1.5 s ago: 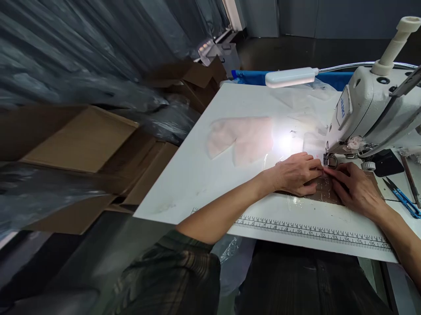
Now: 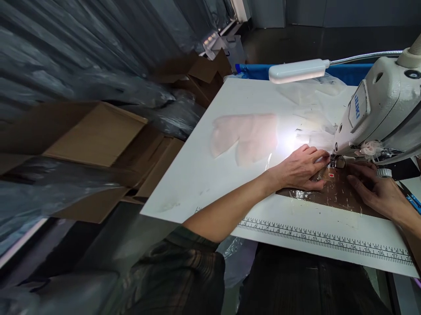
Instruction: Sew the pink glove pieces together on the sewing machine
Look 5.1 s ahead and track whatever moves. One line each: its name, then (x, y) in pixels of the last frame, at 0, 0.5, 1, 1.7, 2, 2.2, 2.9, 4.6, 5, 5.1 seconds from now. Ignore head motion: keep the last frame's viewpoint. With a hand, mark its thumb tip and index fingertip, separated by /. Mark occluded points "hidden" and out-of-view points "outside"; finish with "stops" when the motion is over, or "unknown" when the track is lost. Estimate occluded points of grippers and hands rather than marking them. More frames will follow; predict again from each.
sheer pale pink fabric piece: hidden hidden hidden hidden hidden hidden hidden (317, 189) (339, 210) (328, 204)
left hand: (326, 181)/(327, 161) (323, 165)/(332, 141) unknown

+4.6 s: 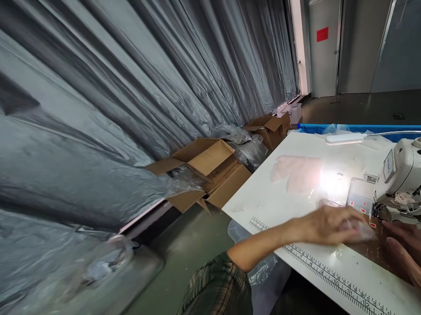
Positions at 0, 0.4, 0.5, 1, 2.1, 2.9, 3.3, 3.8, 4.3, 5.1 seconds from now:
sheer pale pink fabric piece: (355, 230) (376, 252) (367, 248) (365, 231) (379, 247) (370, 233) (389, 244) (358, 228) stops
left hand: (357, 234)/(361, 224) (372, 245)/(374, 214) (355, 238)/(361, 207) (365, 207)/(357, 200) (352, 223)/(346, 219) (374, 189)/(368, 187) (362, 263)/(376, 244) (356, 211)/(359, 208) (352, 218)/(352, 203) (351, 217)/(348, 201)

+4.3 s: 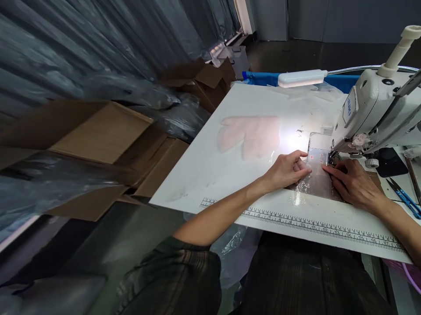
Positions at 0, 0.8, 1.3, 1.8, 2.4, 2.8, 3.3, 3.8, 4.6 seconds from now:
left hand: (312, 171)/(311, 158) (311, 171)/(308, 157) (311, 170)/(308, 157) (310, 170)/(308, 157) (314, 159)/(311, 159) (325, 167)/(326, 164) stops
right hand: (332, 177)/(321, 169) (335, 179)/(324, 170) (341, 175)/(328, 167) (340, 187)/(326, 184) (337, 186)/(325, 184) (337, 184)/(326, 179) stops

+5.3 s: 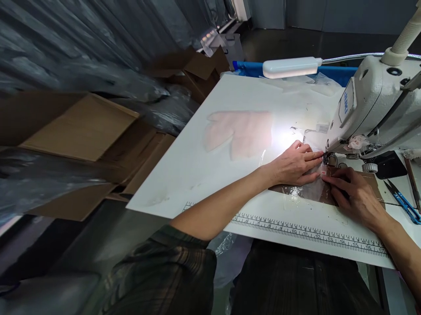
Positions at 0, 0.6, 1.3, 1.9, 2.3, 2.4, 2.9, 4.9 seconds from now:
sheer pale pink fabric piece: (314, 179) (314, 177) (315, 180) (317, 176) (316, 173) (316, 172) (316, 168) (310, 139)
left hand: (319, 173)/(323, 162) (320, 173)/(319, 163) (318, 185)/(318, 176) (320, 175)/(319, 167) (314, 183)/(310, 186) (313, 183)/(311, 185) (314, 183)/(312, 177) (316, 146)/(322, 134)
right hand: (332, 186)/(321, 179) (334, 184)/(321, 179) (334, 184)/(322, 176) (331, 184)/(322, 175) (331, 180)/(322, 169) (331, 181)/(321, 171) (331, 182)/(322, 173) unknown

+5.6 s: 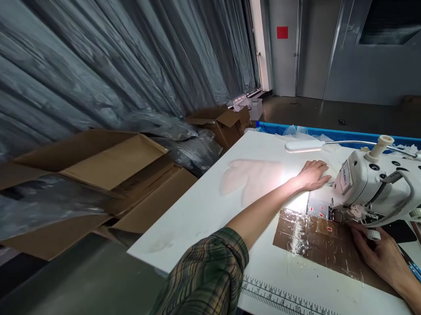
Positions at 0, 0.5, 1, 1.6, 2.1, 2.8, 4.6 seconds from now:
sheer pale pink fabric piece: (320, 174) (318, 170) (326, 155) hidden hidden hidden hidden
left hand: (327, 176)/(328, 168) (324, 174)/(318, 171) (335, 162)/(333, 157) (295, 157)/(294, 149) (295, 185)/(299, 183) (299, 174)/(299, 175) (308, 242)/(307, 248)
right hand: (356, 231)/(347, 232) (352, 234)/(341, 226) (348, 237)/(339, 225) (351, 235)/(342, 227) (349, 231)/(342, 222) (350, 233)/(341, 221) (348, 234)/(341, 224)

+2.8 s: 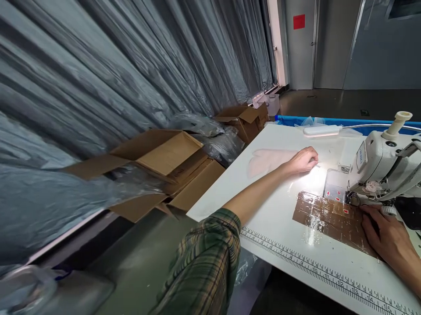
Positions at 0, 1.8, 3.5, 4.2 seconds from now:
sheer pale pink fabric piece: hidden (323, 211) (335, 259) (352, 226)
left hand: (315, 161)/(315, 162) (323, 217)/(322, 222) (329, 226)/(339, 200) (338, 199)/(334, 201)
right hand: (365, 216)/(356, 206) (363, 217)/(356, 209) (341, 255)/(331, 242) (361, 208)/(358, 216)

